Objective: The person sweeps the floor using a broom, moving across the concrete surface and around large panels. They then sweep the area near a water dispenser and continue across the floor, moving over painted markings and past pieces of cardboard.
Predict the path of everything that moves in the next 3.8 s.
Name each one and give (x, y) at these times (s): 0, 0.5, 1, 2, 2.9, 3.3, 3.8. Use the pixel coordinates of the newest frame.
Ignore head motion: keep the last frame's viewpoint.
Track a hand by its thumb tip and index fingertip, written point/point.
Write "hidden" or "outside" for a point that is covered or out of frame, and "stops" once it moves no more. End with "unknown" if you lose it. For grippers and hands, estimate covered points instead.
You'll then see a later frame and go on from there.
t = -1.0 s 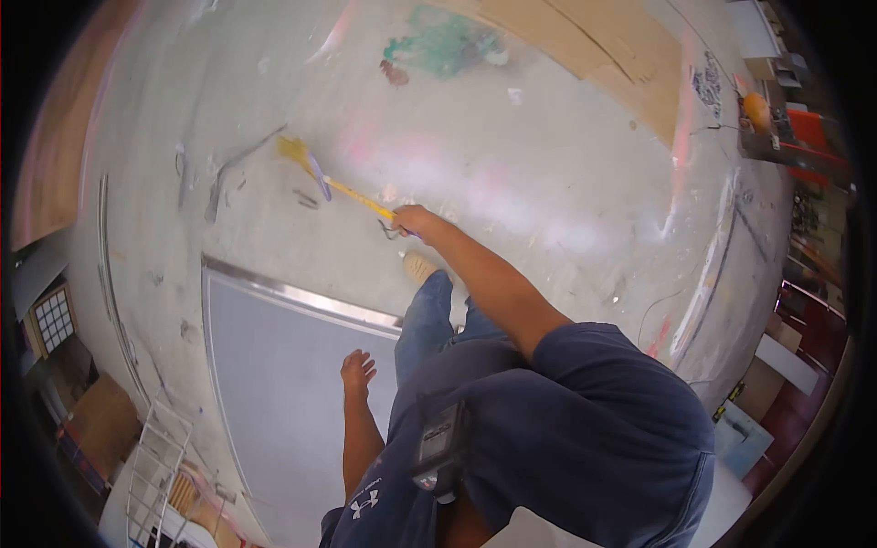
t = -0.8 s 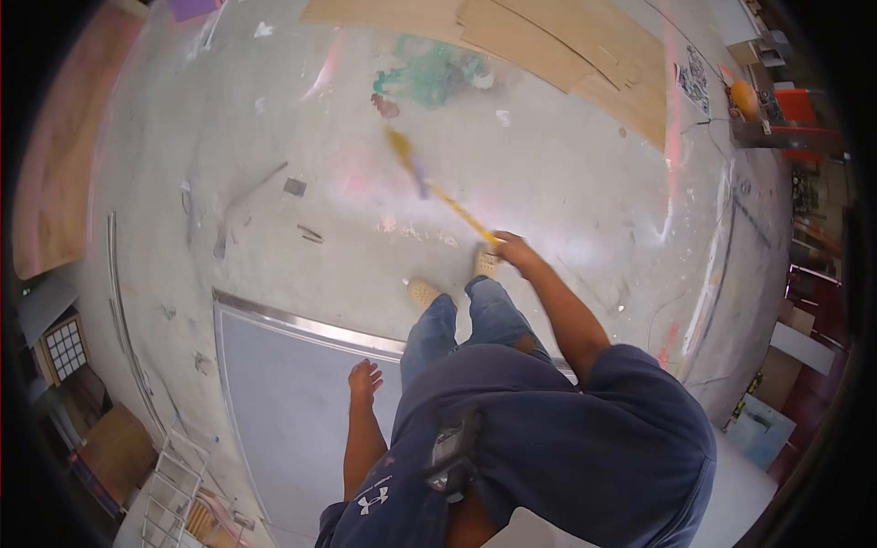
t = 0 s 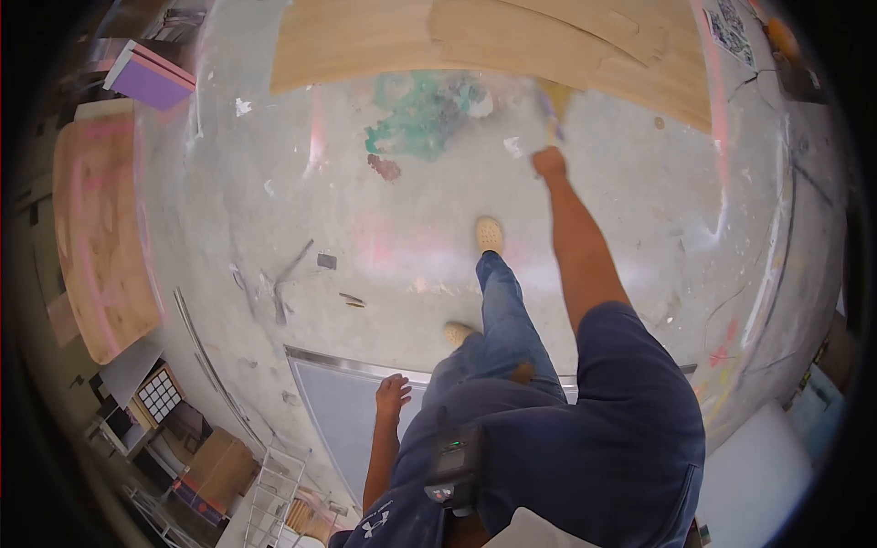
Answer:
yellow broom: (552, 132) (391, 158) (600, 175) (716, 164) (708, 129) (699, 122) (509, 96)
left hand: (398, 378)/(400, 377) (395, 352)/(396, 351) (370, 296)/(374, 293) (409, 202)/(405, 206) (583, 118)/(570, 125) (567, 121)/(554, 128) (482, 197)/(475, 204)
right hand: (539, 156)/(541, 160) (445, 204)/(443, 194) (591, 218)/(593, 219) (703, 203)/(702, 206) (722, 188)/(720, 180) (698, 151)/(695, 154) (586, 152)/(573, 138)

